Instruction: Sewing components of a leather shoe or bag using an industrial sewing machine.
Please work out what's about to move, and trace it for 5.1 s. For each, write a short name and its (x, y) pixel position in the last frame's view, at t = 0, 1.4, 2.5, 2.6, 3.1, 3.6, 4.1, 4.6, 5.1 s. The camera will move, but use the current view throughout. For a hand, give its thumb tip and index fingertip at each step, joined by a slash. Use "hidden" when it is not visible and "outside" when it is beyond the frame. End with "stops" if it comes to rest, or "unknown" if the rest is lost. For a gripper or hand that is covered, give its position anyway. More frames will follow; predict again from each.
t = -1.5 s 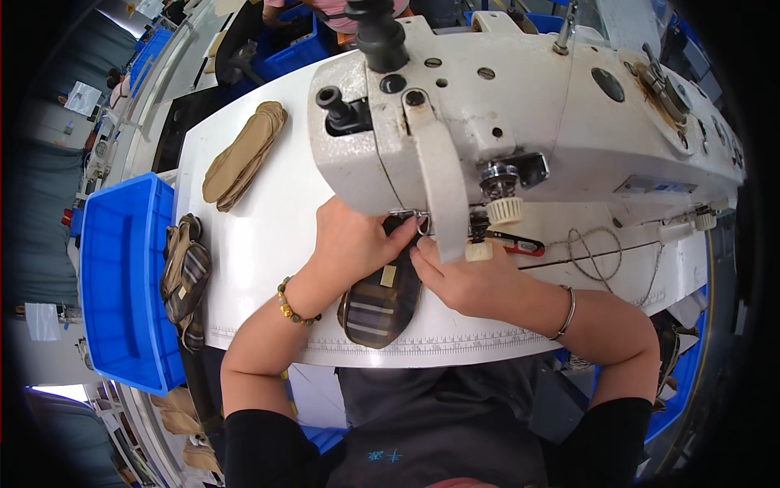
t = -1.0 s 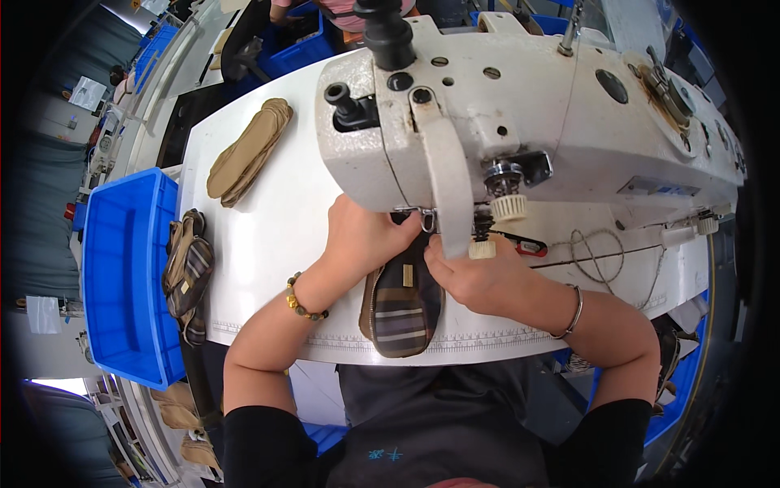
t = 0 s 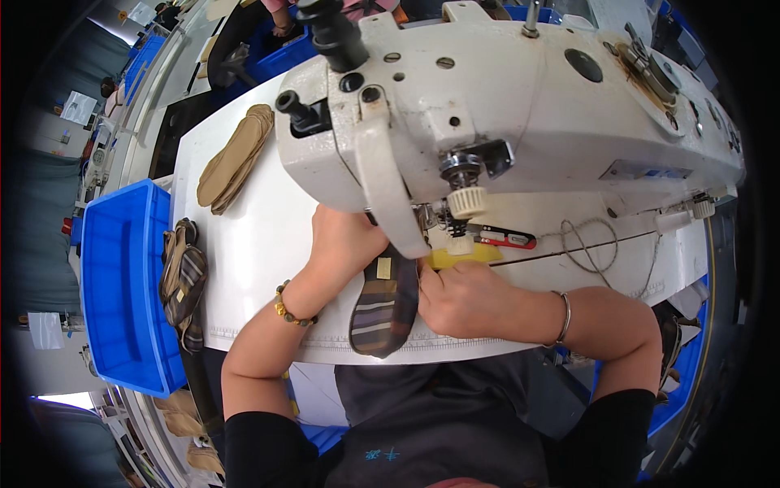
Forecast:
plaid shoe upper with tan insole: (386, 284) (397, 249) (395, 236) (397, 236) (396, 219) stops
left hand: (397, 216)/(386, 199) (388, 284)/(412, 242) (400, 292)/(412, 262) (401, 293)/(414, 262) (385, 268)/(406, 235) (392, 262)/(410, 242) (384, 255)/(397, 238) (405, 273)/(411, 251) (398, 260)/(402, 245)
right hand: (433, 302)/(434, 285) (436, 299)/(444, 289) (433, 311)/(439, 301) (436, 312)/(440, 301) (432, 280)/(433, 271) (438, 285)/(439, 278) (445, 256)/(437, 246) (439, 265)/(441, 262) (434, 279)/(436, 273)

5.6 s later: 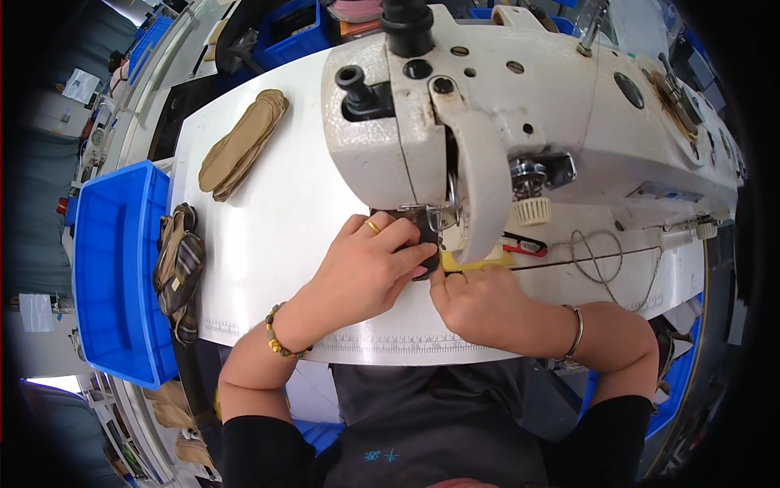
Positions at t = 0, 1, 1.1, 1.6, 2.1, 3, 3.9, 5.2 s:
plaid shoe upper with tan insole: (412, 220) (394, 197) (395, 193) (397, 186) (393, 182) (399, 163) (384, 175) (411, 217)
left hand: (417, 271)/(430, 250) (385, 238)/(362, 223) (396, 231)/(371, 216) (387, 236)/(397, 213) (389, 241)/(411, 222) (406, 215)/(411, 205) (417, 236)/(425, 213) (411, 230)/(419, 216)
right hand: (449, 293)/(439, 271) (450, 236)/(441, 224) (451, 235)/(440, 221) (451, 236)/(437, 215) (453, 229)/(436, 214) (453, 219)/(452, 212) (447, 232)/(441, 225) (443, 237)/(444, 225)

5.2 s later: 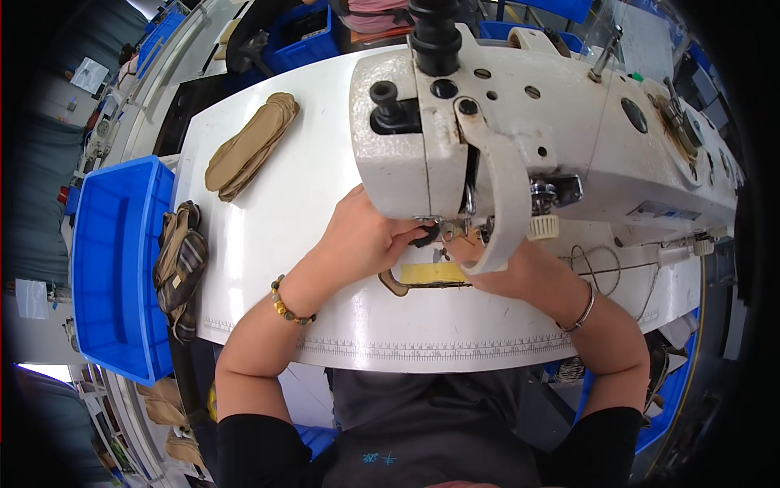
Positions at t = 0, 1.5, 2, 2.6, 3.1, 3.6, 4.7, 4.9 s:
plaid shoe upper with tan insole: (417, 227) (417, 228) (413, 221) (364, 206) (363, 210) (371, 215) (368, 232) (367, 232)
left hand: (416, 239)/(425, 226) (427, 226)/(430, 206) (425, 217)/(424, 197) (413, 226)/(420, 197) (415, 221)/(420, 194) (413, 231)/(420, 208) (408, 248)/(420, 234) (417, 244)/(428, 230)
right hand: (447, 248)/(449, 236) (454, 263)/(439, 243) (453, 258)/(440, 237) (451, 262)/(436, 242) (444, 261)/(433, 241) (447, 253)/(438, 242) (450, 261)/(439, 251) (452, 259)/(441, 248)

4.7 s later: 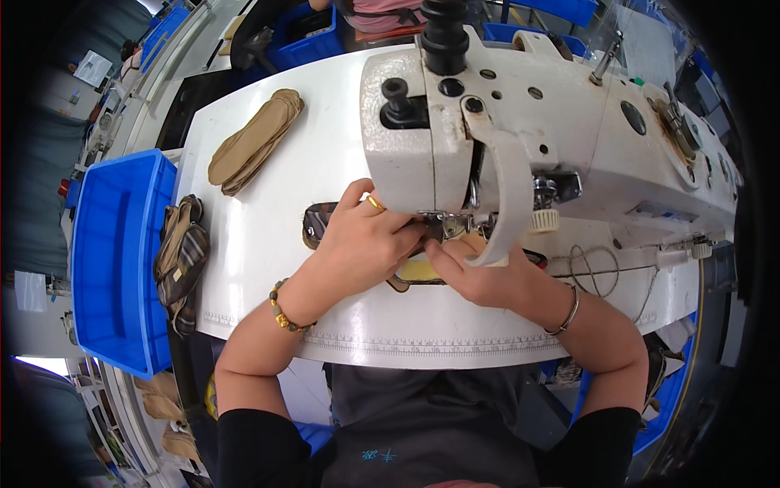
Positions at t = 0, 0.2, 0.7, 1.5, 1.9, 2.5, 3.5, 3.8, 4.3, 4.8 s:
plaid shoe upper with tan insole: (369, 228) (368, 228) (369, 225) (363, 226) (364, 228) (363, 226) (368, 228) (377, 246) stops
left hand: (408, 245)/(420, 232) (417, 242)/(428, 228) (418, 234)/(426, 226) (407, 254)/(431, 237) (404, 256)/(434, 238) (406, 244)/(432, 228) (396, 217)/(409, 200) (398, 236)/(414, 223) (417, 245)/(427, 230) (411, 246)/(425, 232)
right hand: (449, 259)/(439, 248) (452, 257)/(440, 246) (462, 257)/(454, 247) (448, 259)/(447, 250) (445, 259)/(443, 249) (453, 255)/(448, 246) (429, 248)/(428, 240) (432, 266)/(431, 261) (451, 257)/(448, 255) (450, 267)/(444, 255)

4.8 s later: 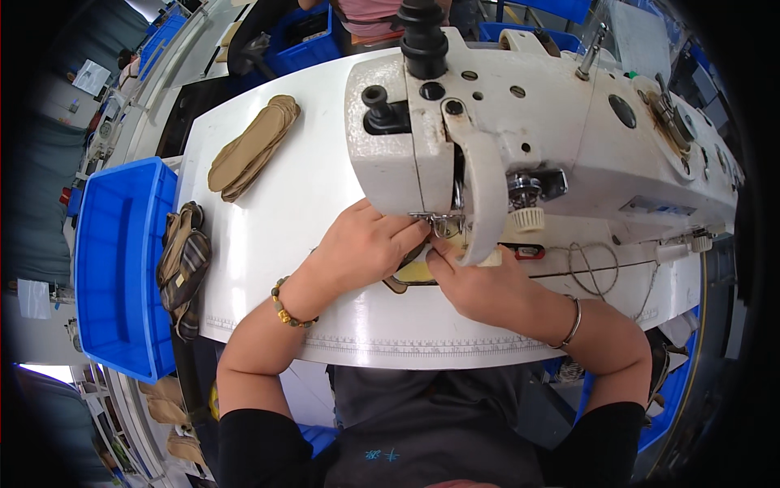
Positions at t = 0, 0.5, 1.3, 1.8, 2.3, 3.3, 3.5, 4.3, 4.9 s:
plaid shoe upper with tan insole: (378, 250) (374, 252) (377, 256) (378, 260) (379, 269) (389, 287) (395, 287) (401, 289) (405, 279)
left hand: (409, 247)/(423, 233) (404, 248)/(422, 233) (406, 254)/(423, 238) (406, 247)/(423, 234) (409, 241)/(416, 231) (409, 240)/(409, 234) (413, 235)/(414, 234) (409, 261)/(425, 238) (406, 289)/(424, 267)
right hand: (449, 267)/(443, 256) (447, 272)/(437, 257) (447, 275)/(437, 260) (447, 272)/(440, 260) (451, 261)/(442, 249) (457, 259)/(441, 250) (451, 263)/(443, 254) (438, 299)/(442, 287) (444, 314)/(450, 296)

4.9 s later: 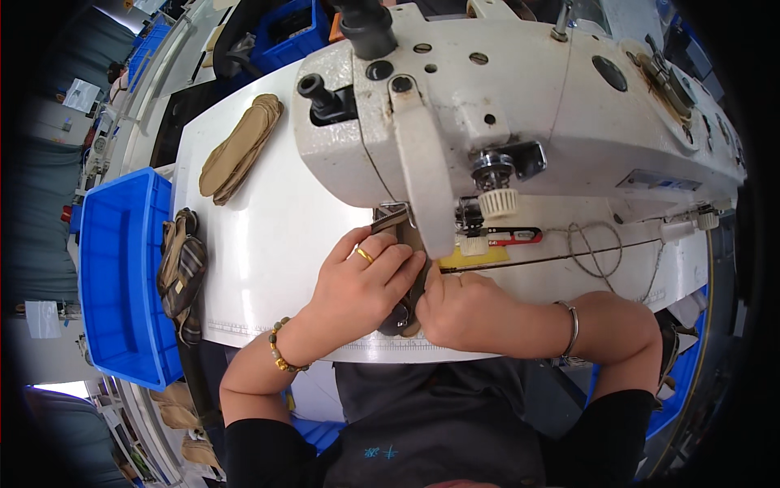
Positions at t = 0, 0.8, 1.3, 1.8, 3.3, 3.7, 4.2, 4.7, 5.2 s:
plaid shoe upper with tan insole: (397, 271) (397, 267) (399, 251) (401, 231) (393, 199) (392, 195) (392, 202) (392, 194) (388, 199)
left hand: (399, 280)/(416, 257) (404, 285)/(424, 267) (413, 267)/(426, 253) (411, 247)/(421, 223) (424, 274)/(410, 265) (424, 271)/(414, 265) (422, 271)/(417, 255) (423, 265)/(425, 254) (418, 269)/(426, 255)
right hand: (441, 304)/(445, 286) (438, 320)/(445, 310) (444, 306)/(445, 289) (446, 279)/(447, 270) (449, 261)/(448, 260) (446, 259)/(452, 261) (449, 259)/(457, 267) (442, 279)/(454, 275) (447, 280)/(448, 279)

